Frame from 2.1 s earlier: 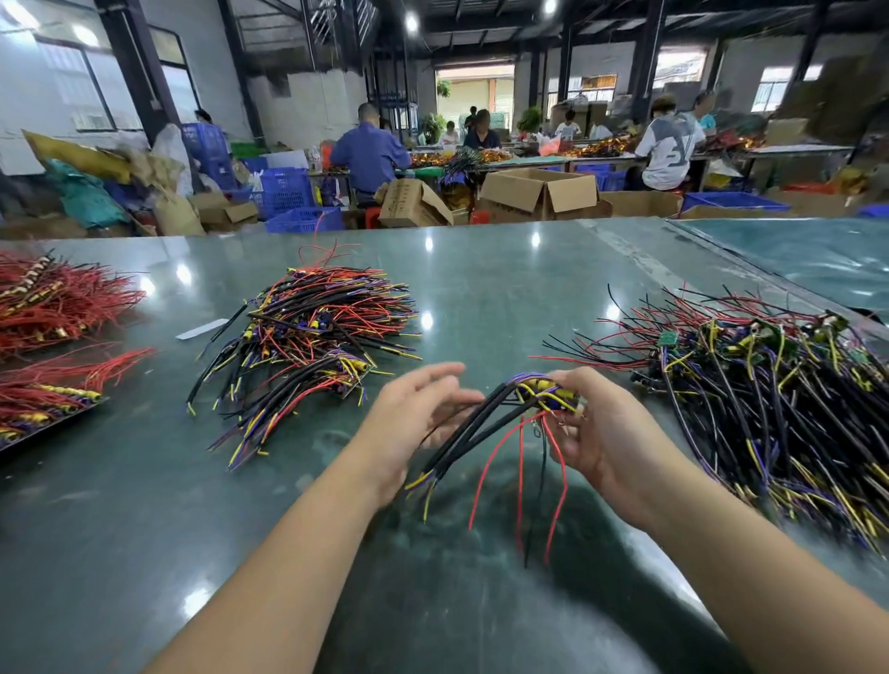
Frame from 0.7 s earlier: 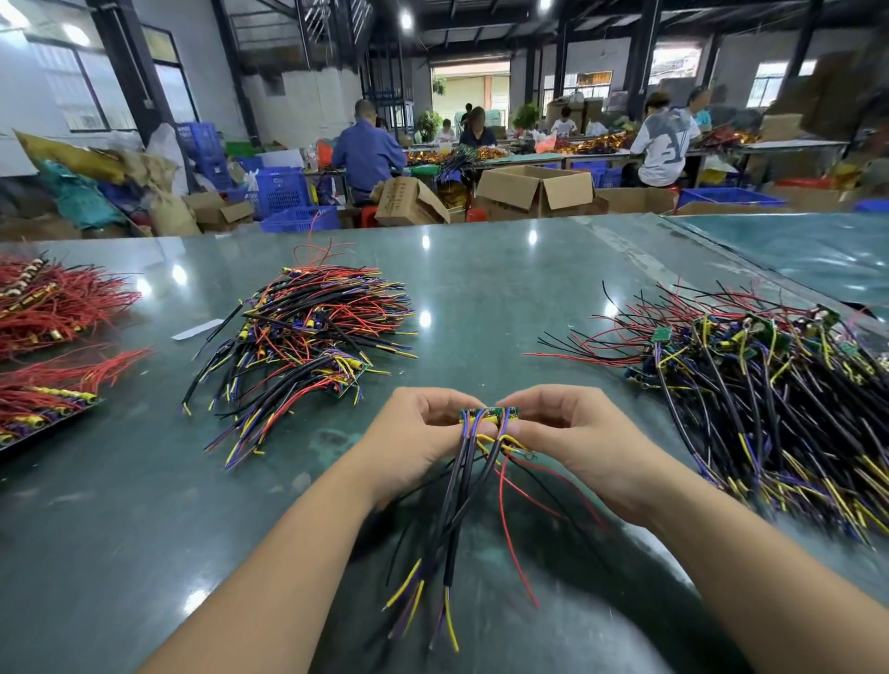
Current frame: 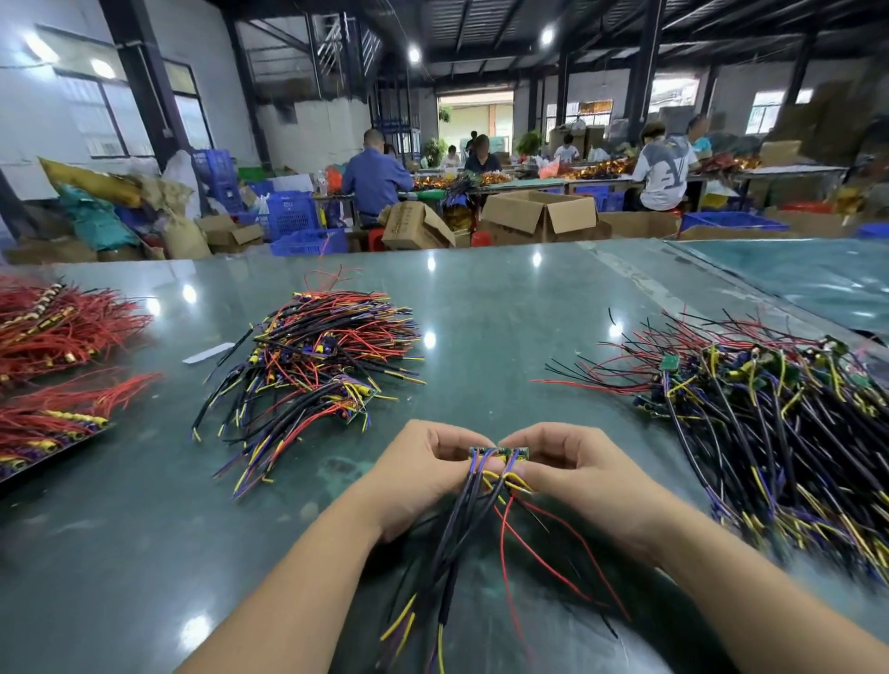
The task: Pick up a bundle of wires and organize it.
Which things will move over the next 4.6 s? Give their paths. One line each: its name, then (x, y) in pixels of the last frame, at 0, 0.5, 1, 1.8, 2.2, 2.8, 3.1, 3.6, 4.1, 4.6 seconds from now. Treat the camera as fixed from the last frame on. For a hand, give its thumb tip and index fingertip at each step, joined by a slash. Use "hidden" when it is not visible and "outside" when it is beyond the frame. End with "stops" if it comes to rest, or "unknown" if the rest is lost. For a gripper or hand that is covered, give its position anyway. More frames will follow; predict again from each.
small circuit board with wires: (514, 463) (512, 465) (531, 449) (553, 416) (569, 403) (525, 439) (516, 442) (501, 427) (493, 433) (502, 411)
small circuit board with wires: (476, 463) (471, 464) (434, 424) (340, 390) (346, 405) (356, 430) stops
small circuit board with wires: (495, 463) (489, 464) (450, 423) (356, 392) (352, 404) (344, 426) stops
left hand: (510, 470)/(508, 466) (503, 467)/(510, 467) (456, 422)/(461, 407) (333, 402)/(269, 361) (388, 419)/(350, 362) (515, 450)/(532, 406) (519, 443)/(531, 417) (487, 415)/(501, 416) (500, 416)/(511, 419) (467, 391)/(477, 405)
right hand: (496, 469)/(492, 461) (518, 468)/(494, 456) (540, 439)/(518, 428) (559, 407)/(543, 401) (576, 397)/(559, 397) (529, 430)/(515, 431) (519, 435)/(515, 440) (519, 435)/(496, 417) (498, 437)/(492, 431) (508, 418)/(518, 414)

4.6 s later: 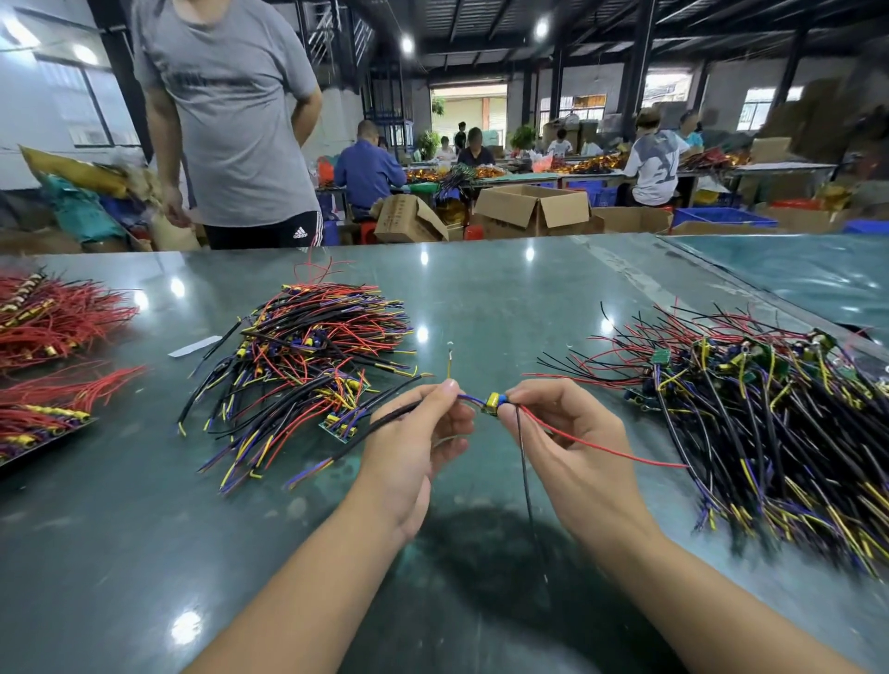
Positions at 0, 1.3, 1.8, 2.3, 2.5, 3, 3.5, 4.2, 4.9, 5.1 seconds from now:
small circuit board with wires: (492, 404) (506, 406) (496, 410) (501, 419) (505, 423) (496, 425) (500, 427) (474, 423) (504, 431) (507, 427)
left hand: (457, 384)/(466, 398) (485, 406)/(489, 397) (488, 404)/(482, 405) (508, 414)/(496, 410) (501, 420)/(500, 414) (491, 422)/(490, 414) (494, 422)/(492, 416) (469, 417)/(469, 414) (496, 428)/(495, 420) (498, 423)/(498, 416)
right hand: (497, 411)/(507, 407) (532, 393)/(522, 394) (514, 405)/(508, 414) (509, 399)/(502, 379) (513, 397)/(492, 382) (584, 369)/(541, 376) (593, 365)/(565, 397) (674, 371)/(634, 390) (513, 416)/(490, 417) (513, 406)/(491, 404)

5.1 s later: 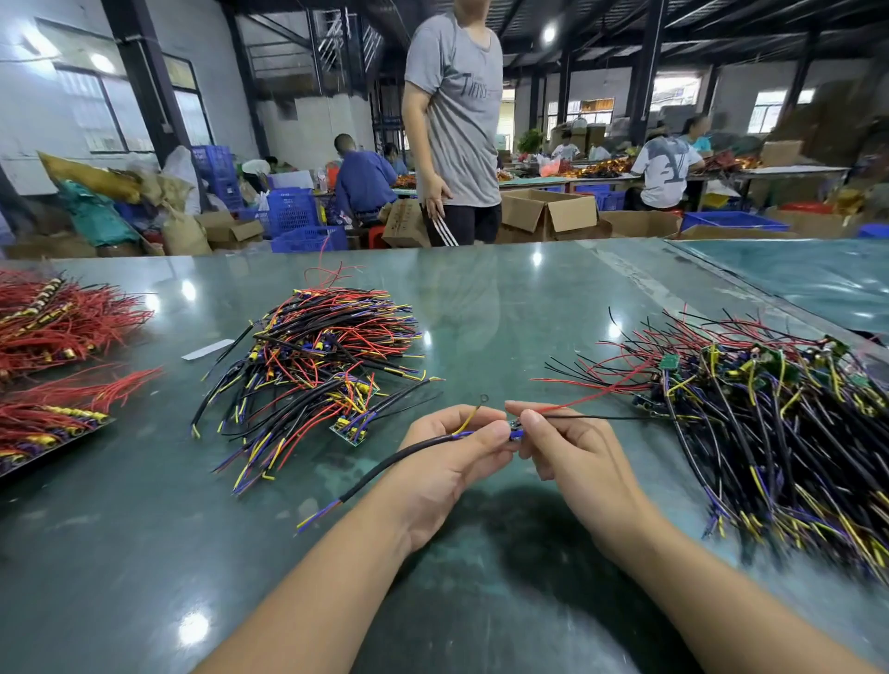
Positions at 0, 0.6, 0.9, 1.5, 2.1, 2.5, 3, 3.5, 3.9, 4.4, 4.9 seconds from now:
small circuit board with wires: (515, 432) (523, 430) (530, 435) (526, 441) (525, 455) (524, 456) (523, 457) (523, 458) (501, 429) (524, 418) (519, 423)
left hand: (507, 428)/(507, 421) (516, 429)/(514, 419) (522, 433)/(522, 423) (516, 440)/(516, 433) (518, 452)/(516, 445) (520, 453)/(517, 446) (514, 455)/(514, 447) (515, 452)/(515, 445) (496, 428)/(493, 420) (481, 408)/(502, 408) (485, 416)/(499, 430)
right hand: (522, 411)/(500, 409) (551, 389)/(533, 407) (584, 380)/(567, 387) (608, 375)/(592, 383) (614, 375)/(613, 387) (631, 378)/(623, 398) (636, 375)/(623, 394) (654, 379)/(627, 394) (618, 355)/(601, 371) (535, 402)/(527, 406) (535, 425)/(522, 417)

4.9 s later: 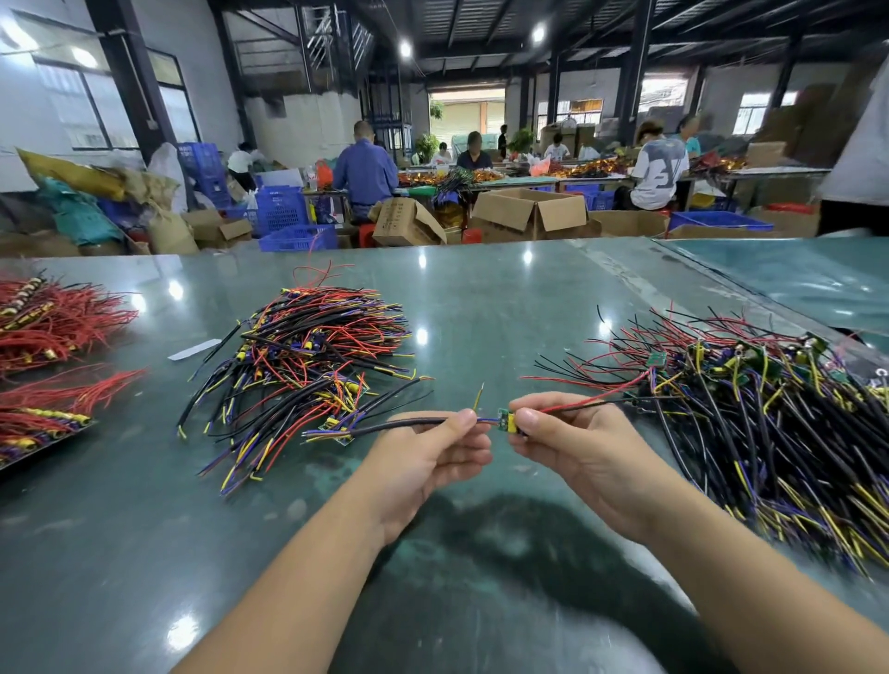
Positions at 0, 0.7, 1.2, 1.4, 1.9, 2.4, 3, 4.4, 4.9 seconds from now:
small circuit board with wires: (508, 421) (524, 424) (517, 425) (517, 414) (519, 414) (511, 422) (499, 437) (565, 392) (568, 399)
left hand: (475, 414)/(489, 428) (480, 428)/(492, 425) (481, 440)/(493, 443) (475, 422)/(487, 413) (474, 418)/(479, 410) (485, 431)/(488, 423) (492, 435)/(487, 417) (404, 375)/(457, 431) (400, 378)/(458, 434)
right hand: (525, 422)/(512, 414) (524, 417)/(520, 415) (520, 410)/(517, 413) (527, 404)/(522, 402) (533, 403)/(524, 401) (525, 411)/(513, 409) (507, 431)/(507, 416) (546, 400)/(537, 388) (606, 373)/(573, 369)

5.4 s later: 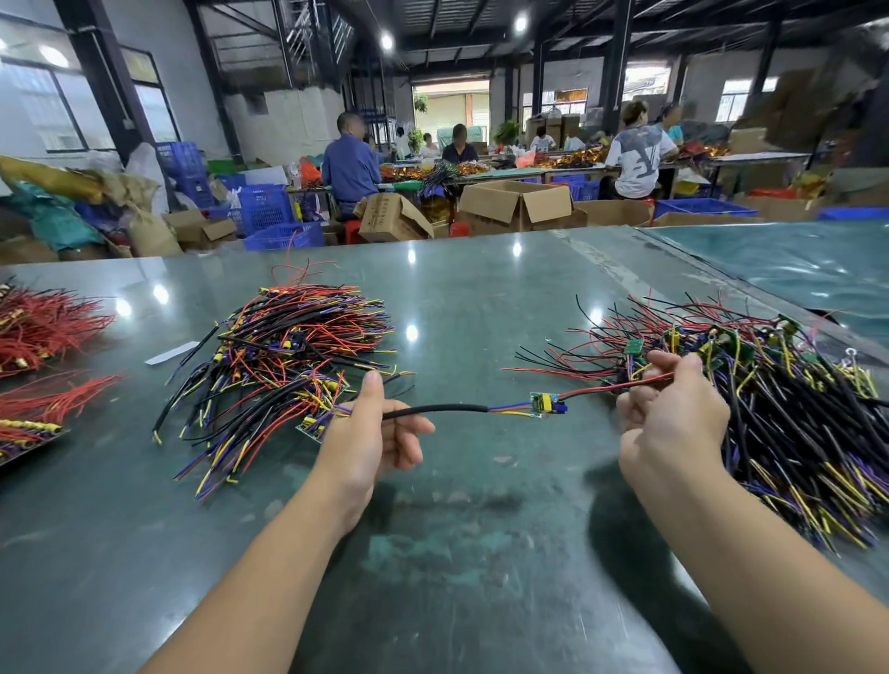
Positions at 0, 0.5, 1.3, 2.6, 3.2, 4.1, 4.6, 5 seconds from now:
small circuit board with wires: (547, 404) (588, 409) (596, 380) (663, 357) hidden hidden hidden hidden
small circuit board with wires: (321, 424) (321, 424) (321, 424) (321, 424) (337, 398) (479, 410) (484, 419) (491, 433)
small circuit board with wires: (308, 421) (308, 421) (308, 421) (308, 421) (315, 391) (464, 410) (467, 418) (476, 426)
left hand: (370, 371)/(429, 429) (411, 381)/(455, 457) (446, 390)/(482, 442) (402, 390)/(412, 392) (356, 405)/(360, 387) (456, 403)/(442, 417) (467, 420)/(478, 408) (473, 429)/(479, 418)
right hand: (685, 362)/(652, 355) (712, 376)/(712, 368) (523, 363)/(482, 367) (661, 354)/(653, 336) (518, 428)/(501, 421) (483, 424)/(470, 398) (485, 421)/(470, 404) (472, 438)/(475, 425)

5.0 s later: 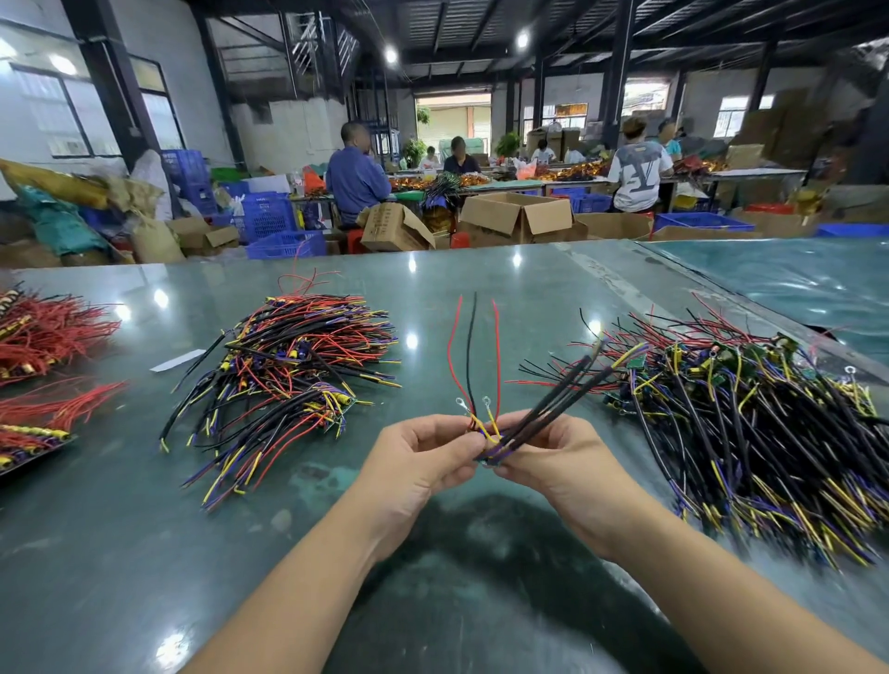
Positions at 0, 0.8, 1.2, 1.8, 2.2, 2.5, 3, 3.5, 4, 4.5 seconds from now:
small circuit board with wires: (499, 447) (496, 458) (498, 455) (499, 465) (499, 462) (499, 454) (502, 446) (489, 469) (484, 471) (469, 466)
small circuit board with wires: (483, 441) (479, 451) (482, 447) (484, 456) (484, 454) (480, 441) (348, 389) (346, 428) (343, 472) (343, 472)
left hand: (480, 443)/(485, 432) (473, 451)/(491, 442) (483, 450)/(487, 437) (474, 457)/(487, 444) (475, 451)/(480, 439) (472, 440)/(489, 436) (358, 386)/(348, 388) (381, 417)/(380, 402) (478, 442)/(486, 450) (469, 437)/(475, 446)
right hand: (479, 451)/(482, 439) (494, 461)/(477, 454) (486, 454)/(482, 452) (492, 460)/(478, 457) (492, 461)/(478, 451) (495, 448)/(490, 448) (497, 441)/(495, 444) (475, 463)/(475, 471) (476, 468)/(462, 472) (483, 451)/(465, 449)

